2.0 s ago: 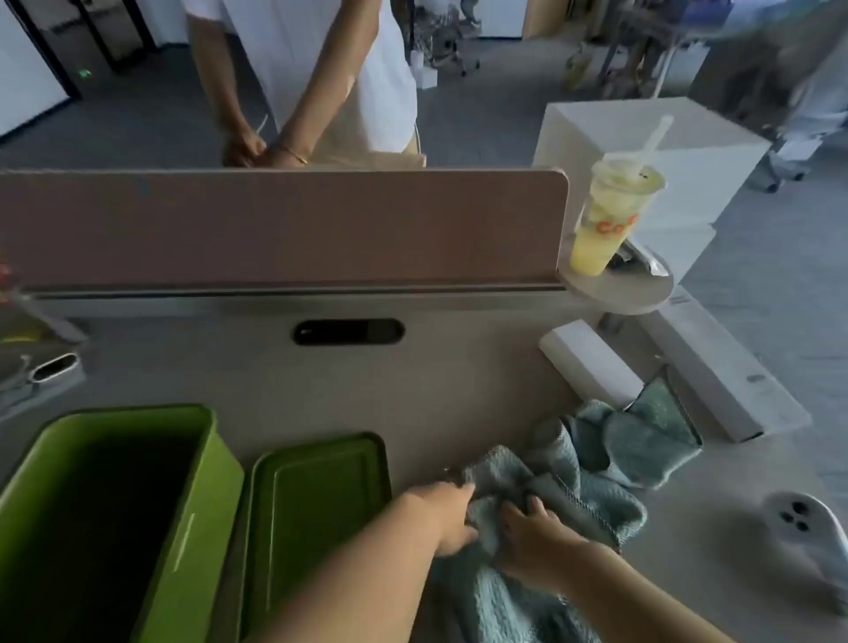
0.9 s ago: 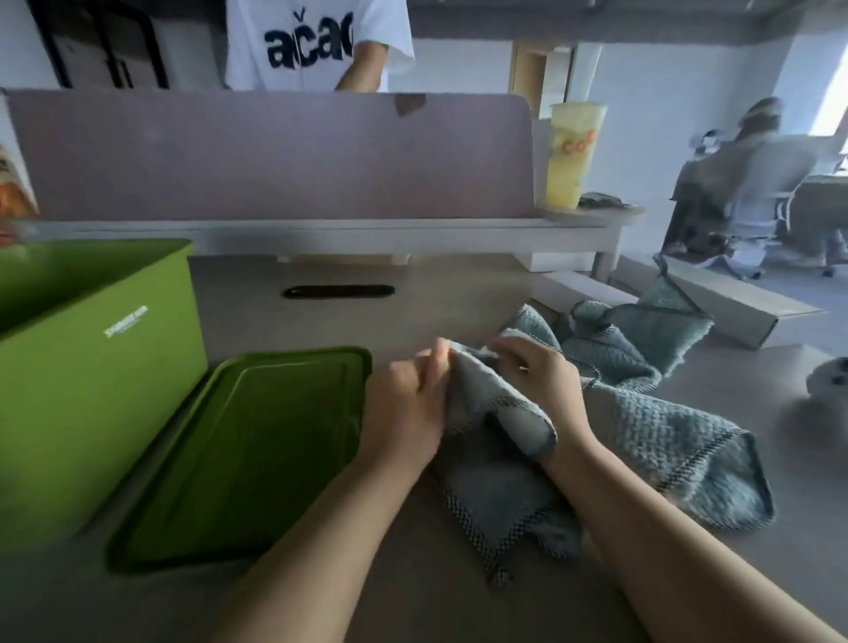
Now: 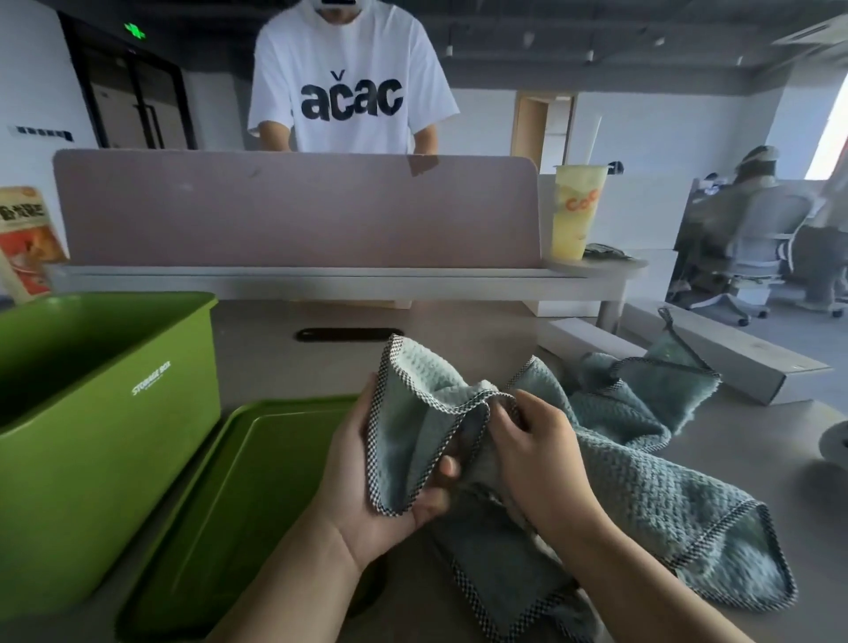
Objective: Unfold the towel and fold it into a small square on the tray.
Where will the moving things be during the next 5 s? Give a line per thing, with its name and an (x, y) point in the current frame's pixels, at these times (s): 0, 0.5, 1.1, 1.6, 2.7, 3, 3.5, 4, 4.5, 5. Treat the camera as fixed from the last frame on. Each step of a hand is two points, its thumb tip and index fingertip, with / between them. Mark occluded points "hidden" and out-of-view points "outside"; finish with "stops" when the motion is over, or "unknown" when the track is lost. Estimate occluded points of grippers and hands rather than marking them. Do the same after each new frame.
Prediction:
grey-green towel with checkered trim: (437, 424) (543, 421) (474, 283) (502, 324) (493, 307) (464, 291) (466, 295) (450, 283) (437, 319) (490, 304)
left hand: (395, 374)/(465, 398) (527, 529)/(540, 382) (404, 239)/(428, 246) (411, 290)/(411, 301) (370, 238)/(372, 235) (360, 248)/(352, 206) (355, 240)/(350, 234) (342, 191)/(342, 197) (503, 204)/(478, 171) (463, 225)/(449, 162)
right hand: (485, 397)/(509, 437) (522, 420)/(516, 420) (490, 230)/(475, 252) (565, 230)/(545, 240) (582, 234)/(587, 240) (564, 279)/(562, 237) (579, 256)/(579, 234) (567, 270)/(569, 271) (438, 265)/(423, 250) (508, 227)/(491, 222)

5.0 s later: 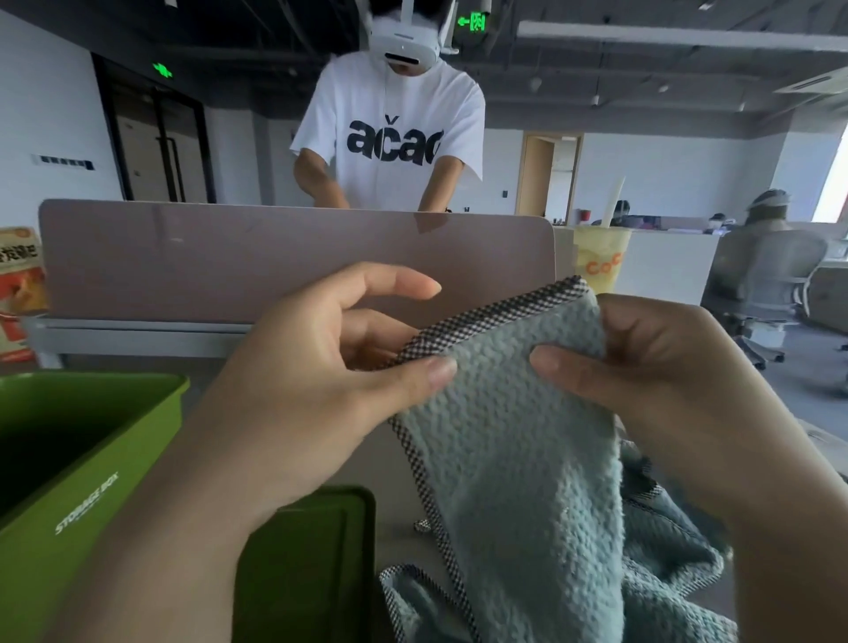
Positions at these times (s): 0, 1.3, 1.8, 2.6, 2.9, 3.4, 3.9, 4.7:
grey-green towel with checkered trim: (517, 477) (477, 481) (468, 467) (470, 487) (498, 470) (469, 448) (485, 468) (453, 437)
left hand: (481, 372)/(464, 280) (474, 334)/(472, 285) (390, 251)/(469, 276) (442, 320)/(469, 356) (433, 305)/(486, 341) (415, 324)/(468, 346) (445, 339)/(486, 373) (390, 318)/(432, 338)
right hand: (539, 365)/(514, 343) (533, 332)/(554, 331) (559, 298)/(570, 281) (549, 322)/(507, 353) (567, 302)/(524, 332) (529, 337)/(495, 370) (554, 317)/(512, 345) (503, 336)/(473, 372)

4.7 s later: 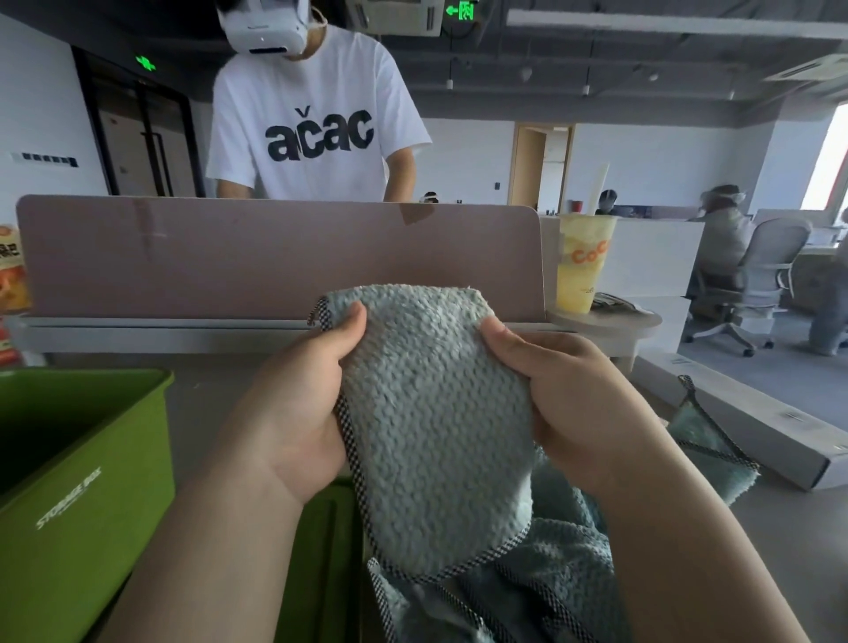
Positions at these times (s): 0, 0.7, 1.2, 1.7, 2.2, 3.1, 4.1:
grey-green towel with checkered trim: (435, 424) (407, 404) (391, 395) (423, 433) (442, 448) (458, 408) (455, 390)
left hand: (370, 307)/(413, 327) (328, 303)/(365, 308) (300, 311)/(331, 311) (379, 310)/(421, 335) (393, 299)/(362, 286) (418, 337)/(406, 286) (405, 308)/(393, 295)
right hand: (483, 323)/(453, 360) (460, 359)/(439, 394) (455, 367)/(441, 405) (476, 345)/(441, 374) (474, 357)/(483, 293) (500, 329)/(506, 299) (507, 345)/(527, 330)

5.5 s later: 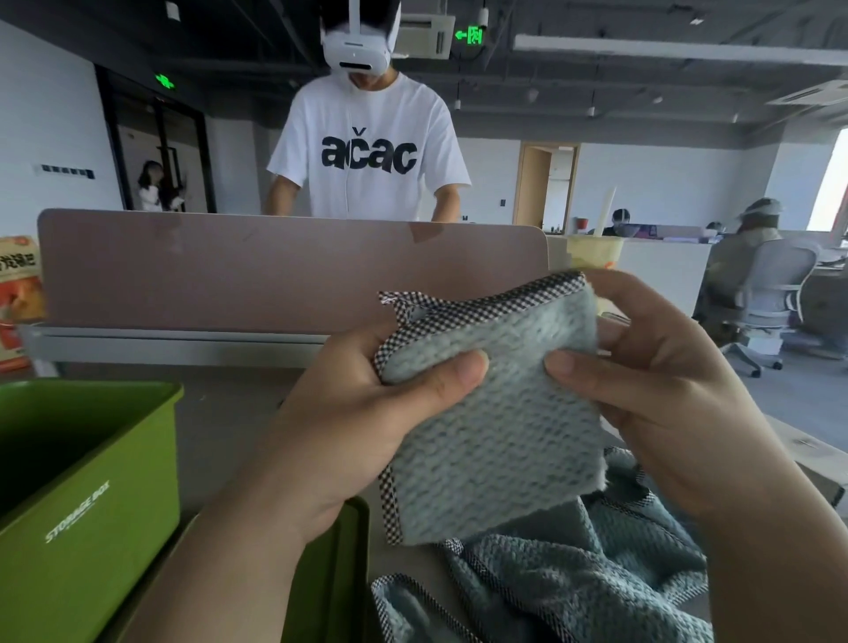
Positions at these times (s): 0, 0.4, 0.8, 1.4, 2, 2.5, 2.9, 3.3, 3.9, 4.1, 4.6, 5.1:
grey-green towel with checkered trim: (493, 411) (498, 435) (498, 454) (493, 451) (476, 436) (476, 410) (489, 400) (459, 389) (475, 493) (459, 468) (425, 407) (288, 519)
left hand: (503, 371)/(491, 352) (517, 384)/(509, 302) (503, 397)/(510, 354) (517, 429)/(500, 357) (501, 409)/(479, 373) (478, 370)/(465, 353) (498, 423)/(485, 398) (444, 410)/(445, 381) (480, 380)/(475, 376) (443, 352)/(441, 361) (361, 332)/(385, 357) (251, 527)/(268, 498)
right hand: (544, 374)/(538, 292) (539, 375)/(544, 324) (519, 392)/(527, 352) (547, 370)/(566, 365) (524, 341)/(541, 296) (519, 331)/(501, 363) (527, 336)/(499, 357) (501, 380)/(473, 389) (466, 417)/(476, 433) (481, 414)/(488, 432) (481, 379)/(446, 395) (347, 469)/(333, 500)

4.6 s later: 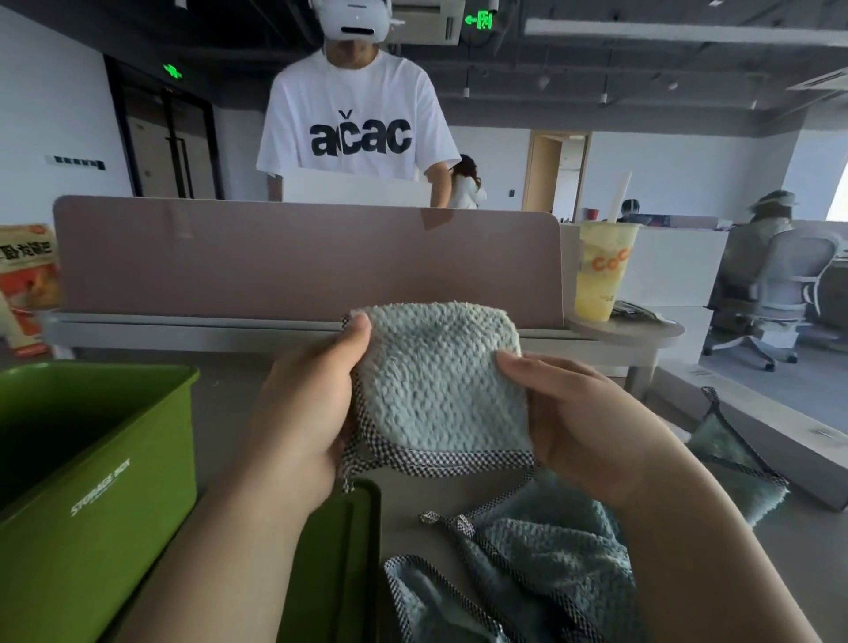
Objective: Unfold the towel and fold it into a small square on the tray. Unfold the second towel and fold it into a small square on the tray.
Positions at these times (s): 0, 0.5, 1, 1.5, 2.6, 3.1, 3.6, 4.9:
grey-green towel with checkered trim: (440, 387) (189, 572) (108, 640) outside (353, 635) stops
grey-green towel with checkered trim: (570, 570) (570, 570) (570, 570) (570, 570) outside (653, 601) (635, 471) (484, 458)
left hand: (375, 314)/(398, 339) (266, 505)/(282, 478) (211, 530)/(214, 474) (221, 542)/(242, 488) (428, 556)/(410, 545) (542, 415)/(547, 433) (669, 523)/(620, 434) unknown
right hand: (496, 361)/(459, 378) (359, 451)/(346, 481) (328, 532)/(326, 541) (291, 527)/(305, 525) (520, 575)/(526, 536) (599, 462)/(603, 471) (615, 345)/(575, 354) (633, 339)/(578, 334)

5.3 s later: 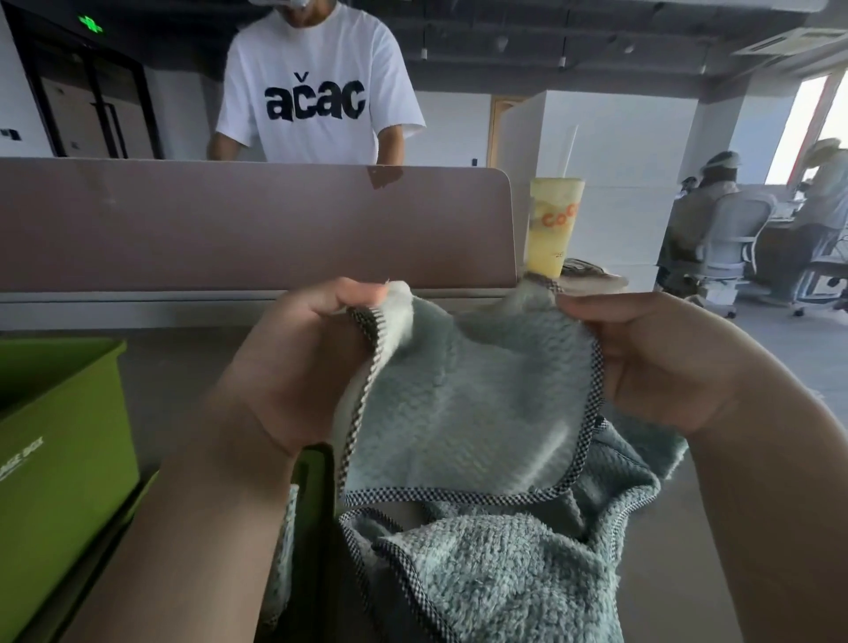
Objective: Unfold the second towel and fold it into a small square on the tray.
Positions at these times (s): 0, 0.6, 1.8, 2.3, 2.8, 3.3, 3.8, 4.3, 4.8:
grey-green towel with checkered trim: (470, 404) (474, 388) (477, 379) (473, 377) (466, 371) (460, 356) (447, 359) (439, 424) (505, 378)
right hand: (553, 309)/(515, 299) (601, 289)/(550, 286) (613, 322)/(604, 294) (617, 322)/(611, 291) (618, 319)/(612, 308) (608, 309)/(598, 321) (604, 322)/(594, 350) (438, 379)/(436, 308) (508, 300)/(504, 314)

